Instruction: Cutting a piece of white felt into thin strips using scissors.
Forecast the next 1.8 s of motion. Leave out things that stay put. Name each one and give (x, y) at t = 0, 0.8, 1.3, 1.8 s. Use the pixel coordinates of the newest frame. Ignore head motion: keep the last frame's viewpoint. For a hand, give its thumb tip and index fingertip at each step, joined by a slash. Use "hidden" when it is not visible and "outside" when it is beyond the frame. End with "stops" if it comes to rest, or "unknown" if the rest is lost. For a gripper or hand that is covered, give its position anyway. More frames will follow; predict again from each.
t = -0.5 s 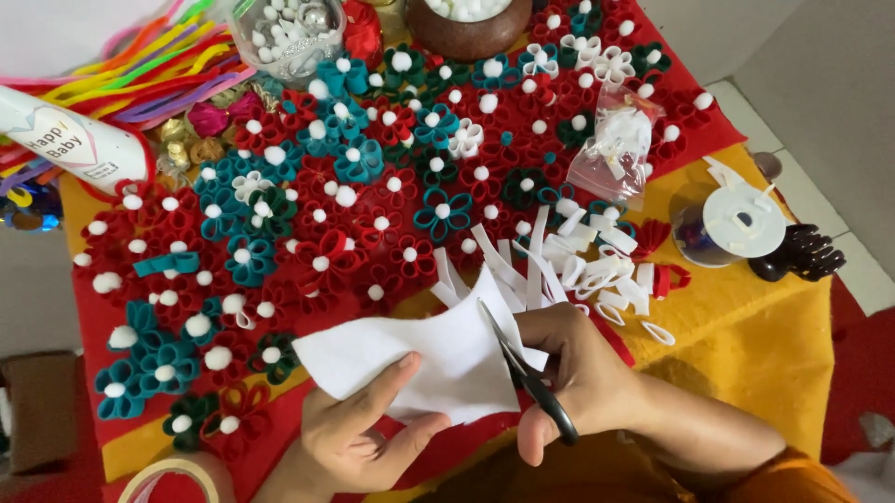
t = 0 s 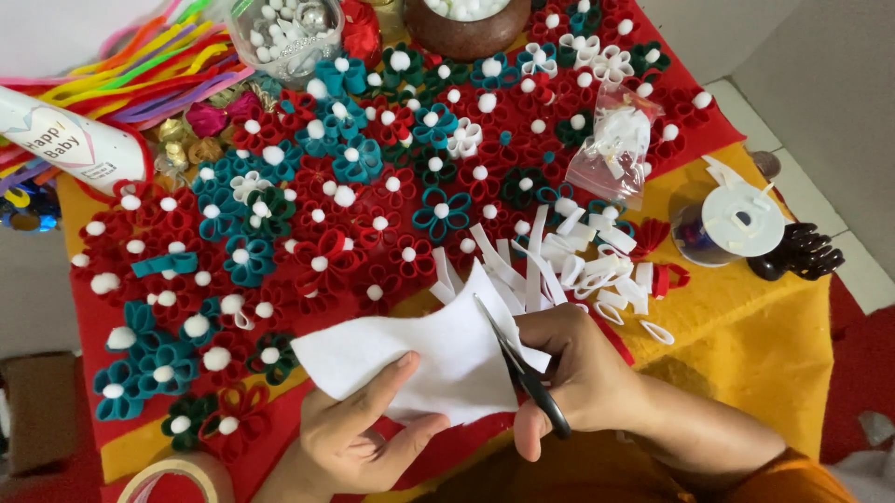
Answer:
right hand: (535, 436)/(541, 383) (536, 435)/(534, 379) (539, 434)/(540, 376) (532, 434)/(511, 381)

